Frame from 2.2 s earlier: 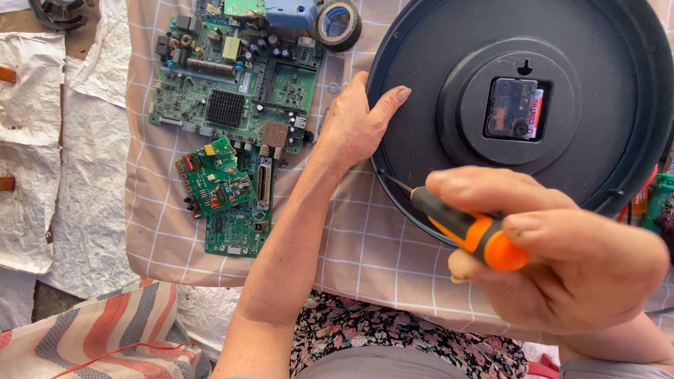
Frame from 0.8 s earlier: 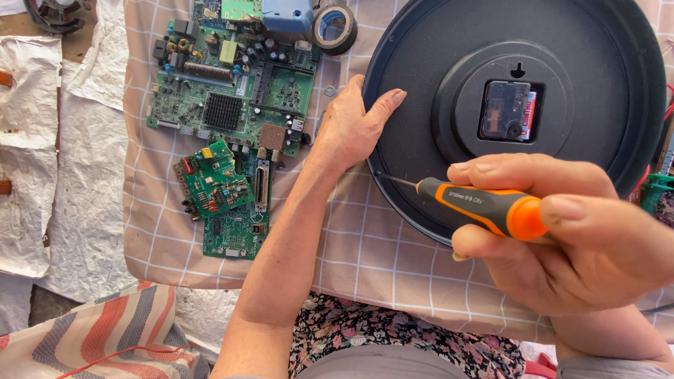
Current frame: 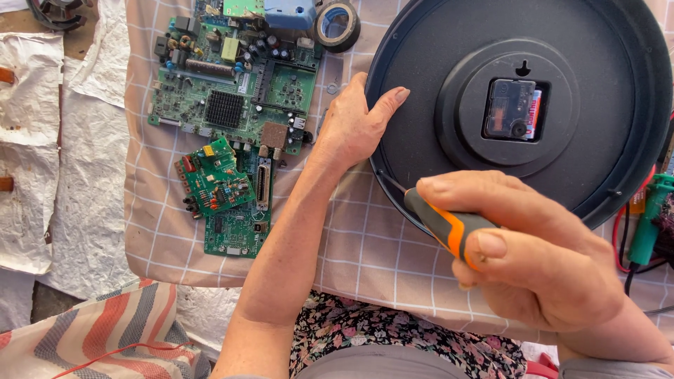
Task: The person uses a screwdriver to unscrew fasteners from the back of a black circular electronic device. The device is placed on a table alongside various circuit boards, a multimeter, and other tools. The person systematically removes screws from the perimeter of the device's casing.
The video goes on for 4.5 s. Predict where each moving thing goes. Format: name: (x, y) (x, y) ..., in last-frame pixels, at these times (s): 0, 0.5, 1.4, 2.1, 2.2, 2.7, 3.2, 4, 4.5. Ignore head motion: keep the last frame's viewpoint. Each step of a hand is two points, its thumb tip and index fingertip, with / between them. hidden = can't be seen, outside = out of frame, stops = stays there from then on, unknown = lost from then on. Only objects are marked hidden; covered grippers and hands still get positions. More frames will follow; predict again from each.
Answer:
orange and black screwdriver: (440, 220) (462, 207) (447, 218) (443, 221) (438, 219) (449, 209) (469, 202) (454, 206) (440, 231)
right hand: (475, 266)/(454, 214) (471, 247)/(503, 237) (502, 249)/(456, 198) (474, 257)/(481, 237) (488, 258)/(470, 241) (478, 253)/(494, 225) (473, 239)/(546, 205) (490, 249)/(502, 225) (464, 275)/(481, 253)

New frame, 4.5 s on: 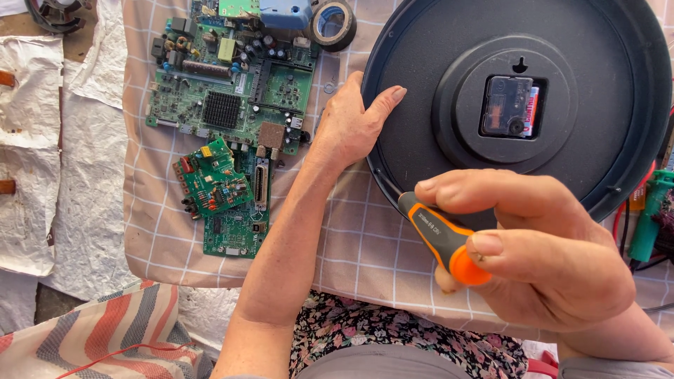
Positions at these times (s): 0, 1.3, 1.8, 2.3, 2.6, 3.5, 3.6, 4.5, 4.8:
orange and black screwdriver: (436, 230) (442, 210) (442, 213) (459, 206) (438, 214) (463, 207) (462, 201) (445, 207) (463, 211)
right hand: (460, 274)/(476, 251) (476, 246)/(476, 219) (482, 252)/(461, 229) (472, 251)/(518, 225) (482, 252)/(478, 239) (477, 244)/(537, 203) (472, 241)/(515, 215) (489, 240)/(478, 220) (470, 252)/(529, 205)

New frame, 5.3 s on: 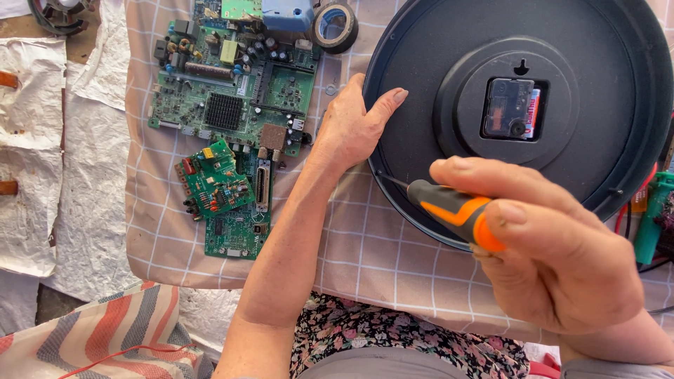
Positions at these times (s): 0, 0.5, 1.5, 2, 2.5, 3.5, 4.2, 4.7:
orange and black screwdriver: (449, 208) (450, 204) (462, 207) (460, 207) (454, 209) (454, 215) (451, 208) (461, 199)
right hand: (501, 249)/(492, 222) (490, 237)/(504, 215) (471, 236)/(540, 217) (492, 241)/(541, 204) (500, 248)/(516, 220) (470, 264)/(503, 234) (502, 247)/(500, 227) (485, 235)/(515, 203)

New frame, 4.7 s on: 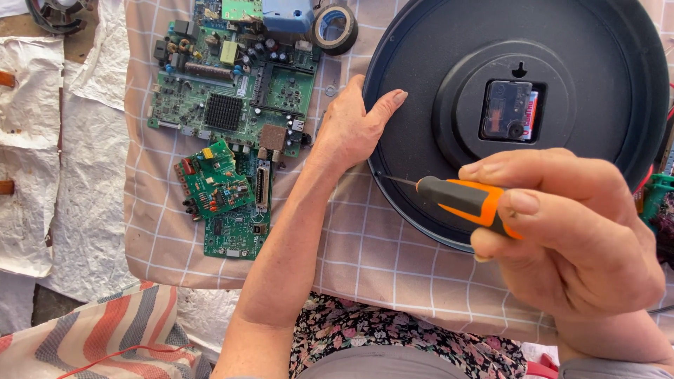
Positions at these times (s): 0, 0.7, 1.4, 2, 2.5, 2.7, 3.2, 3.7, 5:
orange and black screwdriver: (461, 200) (458, 212) (462, 205) (463, 207) stops
right hand: (485, 235)/(515, 203) (471, 255)/(513, 226) (494, 245)/(516, 216) (483, 245)/(530, 220) (478, 253)/(525, 217) (478, 260)/(508, 226) (485, 259)/(533, 216) (516, 239)/(511, 213) (492, 245)/(527, 218)

